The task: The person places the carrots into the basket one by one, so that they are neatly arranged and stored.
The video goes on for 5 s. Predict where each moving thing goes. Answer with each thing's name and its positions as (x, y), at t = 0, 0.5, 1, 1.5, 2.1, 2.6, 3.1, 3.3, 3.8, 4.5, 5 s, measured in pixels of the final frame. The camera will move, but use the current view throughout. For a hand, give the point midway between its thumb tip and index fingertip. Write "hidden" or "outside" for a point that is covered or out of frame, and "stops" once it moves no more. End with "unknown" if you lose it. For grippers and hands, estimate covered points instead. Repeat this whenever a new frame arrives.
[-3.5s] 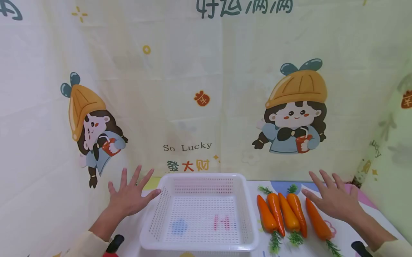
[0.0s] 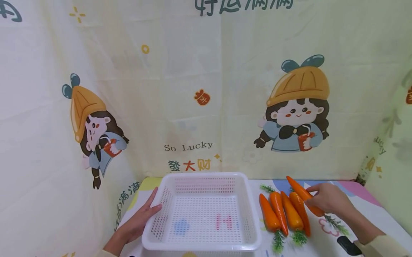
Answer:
orange toy carrot: (305, 196) (295, 190) (282, 184) (271, 182) (259, 180) (247, 180) (238, 179) (235, 180) (228, 181) (218, 182) (214, 183)
right hand: (308, 202) (298, 195) (286, 189) (276, 187) (263, 185) (251, 184) (241, 183) (239, 183) (231, 184) (221, 186) (217, 186)

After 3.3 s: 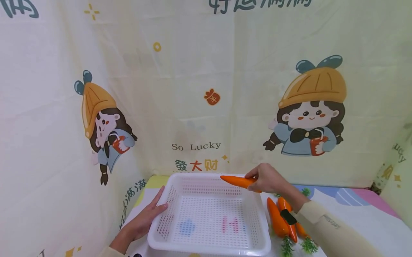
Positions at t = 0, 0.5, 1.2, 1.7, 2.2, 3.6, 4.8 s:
orange toy carrot: (243, 183) (236, 183) (226, 184) (221, 185) (217, 188) (213, 197) (214, 201)
right hand: (247, 186) (239, 186) (228, 188) (224, 188) (219, 191) (217, 201) (225, 185)

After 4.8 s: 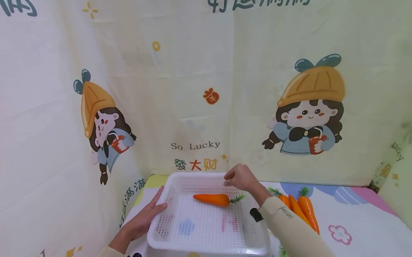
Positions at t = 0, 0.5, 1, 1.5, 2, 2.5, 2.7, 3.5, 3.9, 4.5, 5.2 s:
orange toy carrot: (309, 213) (309, 213) (309, 213) (309, 213) (309, 213) (311, 218) (311, 217) (312, 208) (303, 201) (288, 195) (269, 190)
right hand: (225, 183) (247, 174) (277, 181) (300, 195) (311, 209) (312, 215) (312, 216) (312, 204) (303, 195) (287, 188) (264, 185)

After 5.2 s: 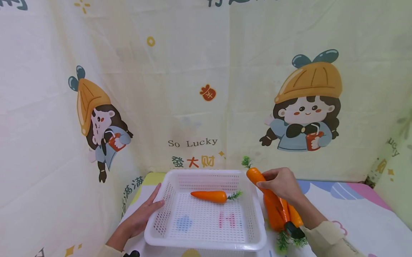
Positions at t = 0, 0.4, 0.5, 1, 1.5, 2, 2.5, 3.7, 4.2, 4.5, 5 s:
orange toy carrot: (265, 186) (252, 184) (250, 185) (237, 185) (229, 186) (221, 187) (216, 190) (211, 198) (211, 199) (210, 201) (211, 206)
right hand: (261, 182) (247, 181) (245, 181) (231, 183) (222, 184) (214, 187) (210, 191) (205, 201) (204, 201) (204, 203) (206, 199)

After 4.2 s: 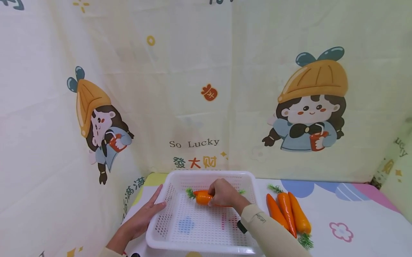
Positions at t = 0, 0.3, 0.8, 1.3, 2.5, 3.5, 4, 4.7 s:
yellow-orange toy carrot: (299, 215) (299, 215) (299, 215) (299, 215) (299, 215) (303, 216) (300, 209) (290, 202)
right hand: (206, 203) (206, 205) (208, 201) (227, 182) (292, 200) (301, 218) (298, 211) (286, 201)

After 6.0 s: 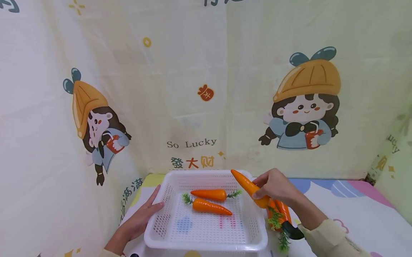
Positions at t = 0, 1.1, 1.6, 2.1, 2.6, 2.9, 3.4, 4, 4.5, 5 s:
yellow-orange toy carrot: (252, 189) (222, 196) (215, 205) (214, 208) (213, 209) stops
right hand: (252, 194) (225, 202) (218, 207) (217, 210) (216, 210) (216, 211) (219, 206) (238, 185) (254, 183) (275, 190)

